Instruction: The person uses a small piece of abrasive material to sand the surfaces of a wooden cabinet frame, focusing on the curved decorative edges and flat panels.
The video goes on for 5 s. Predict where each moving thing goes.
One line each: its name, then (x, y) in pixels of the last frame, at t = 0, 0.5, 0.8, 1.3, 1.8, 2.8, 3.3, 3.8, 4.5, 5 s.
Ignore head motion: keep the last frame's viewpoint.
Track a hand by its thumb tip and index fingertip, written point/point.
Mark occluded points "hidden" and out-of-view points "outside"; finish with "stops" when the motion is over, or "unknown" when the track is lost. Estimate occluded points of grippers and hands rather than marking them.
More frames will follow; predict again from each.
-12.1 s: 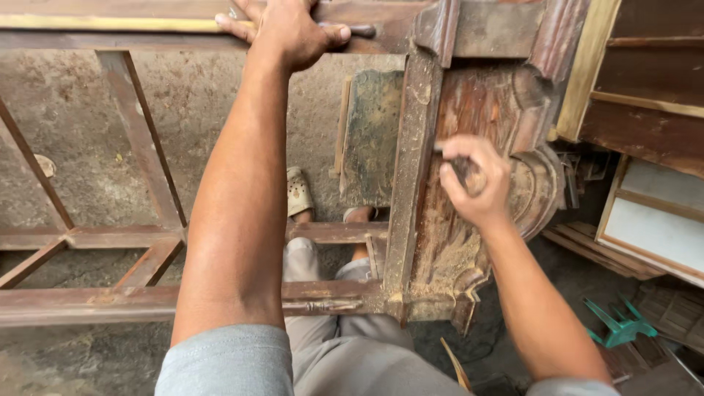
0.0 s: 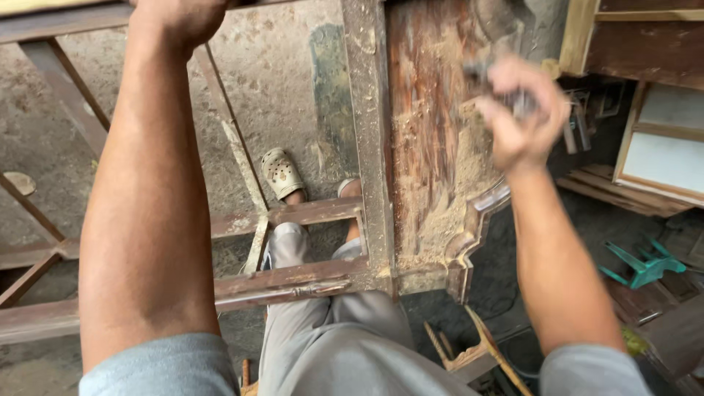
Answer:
hand scraper with dark wooden handle: (506, 92) (495, 144) (489, 112) (519, 215) (546, 10) outside outside outside (441, 11) (473, 42)
right hand: (489, 105)/(493, 86) (475, 136)/(484, 122) (471, 120)/(480, 104) (498, 213)/(502, 202) (520, 43)/(516, 17) (444, 15)/(424, 3) outside (453, 8)/outside (439, 39)/(423, 16) (451, 56)/(449, 38)

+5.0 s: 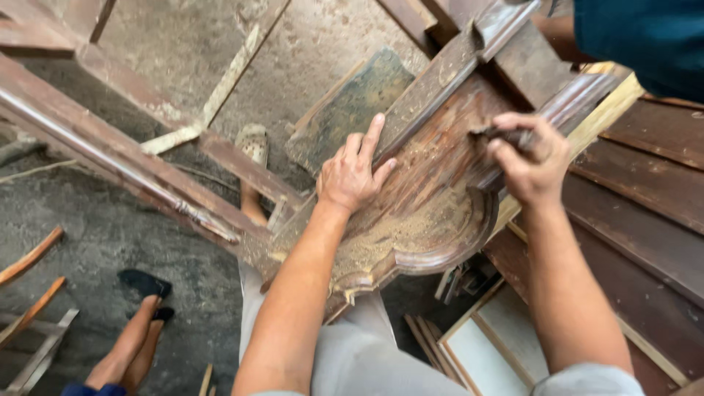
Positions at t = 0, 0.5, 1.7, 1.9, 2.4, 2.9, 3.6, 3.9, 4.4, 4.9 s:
hand scraper with dark wooden handle: (510, 136) (448, 173) (492, 116) (459, 138) (470, 127) (501, 102) (370, 254) (426, 304) (377, 330) (345, 306)
left hand: (392, 165)/(375, 114) (394, 161)/(378, 113) (378, 156)/(374, 119) (379, 155)/(375, 120) (379, 155)/(375, 118) (378, 155)/(376, 119) (372, 149)/(377, 125) (383, 175)/(387, 141) (289, 295)/(292, 270) (273, 252)/(269, 243)
right hand: (491, 133)/(500, 121) (445, 156)/(447, 146) (475, 101)/(485, 84) (448, 126)/(456, 108) (457, 117)/(460, 101) (484, 101)/(494, 84) (360, 247)/(369, 234) (408, 290)/(421, 281) (357, 325)/(370, 309) (336, 310)/(328, 302)

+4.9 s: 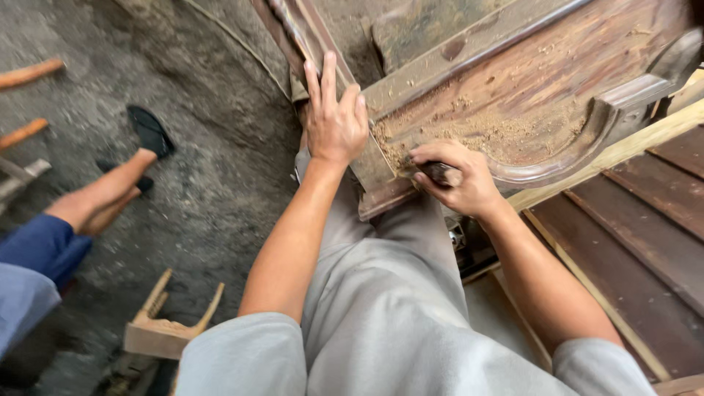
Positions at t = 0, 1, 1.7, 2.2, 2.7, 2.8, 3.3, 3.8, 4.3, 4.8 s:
hand scraper with dark wooden handle: (436, 173) (411, 175) (420, 166) (432, 167) (450, 163) (460, 157) (424, 165) (421, 161) (421, 161) (455, 139)
left hand: (361, 99)/(357, 89) (352, 101)/(353, 80) (352, 105)/(342, 89) (356, 108)/(346, 90) (355, 111)/(345, 91) (355, 111)/(345, 93) (354, 109)/(342, 88) (357, 114)/(343, 93) stops
right hand: (421, 177)/(420, 161) (400, 190)/(400, 173) (408, 177)/(407, 168) (422, 174)/(419, 166) (433, 170)/(427, 164) (437, 161)/(434, 156) (409, 166)/(407, 161) (411, 163)/(409, 157) (409, 163)/(405, 157) (433, 148)/(429, 142)

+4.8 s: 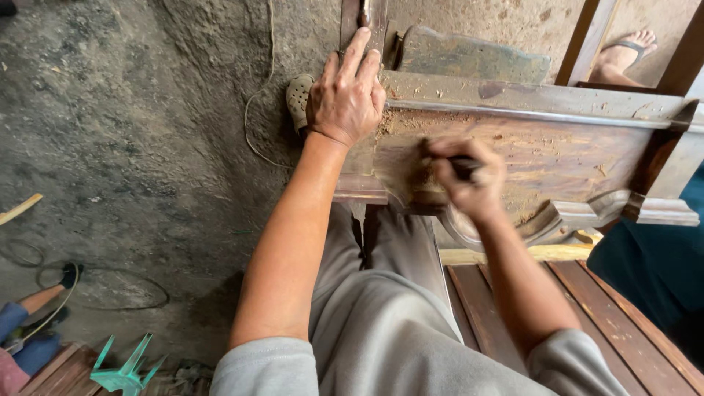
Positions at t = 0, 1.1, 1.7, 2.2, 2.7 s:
hand scraper with dark wooden handle: (458, 165) (453, 161) (456, 176) (481, 181) (527, 178)
right hand: (431, 163)/(432, 154) (433, 160)/(435, 151) (439, 177)/(440, 167) (456, 183)/(456, 171) (495, 171)/(496, 161)

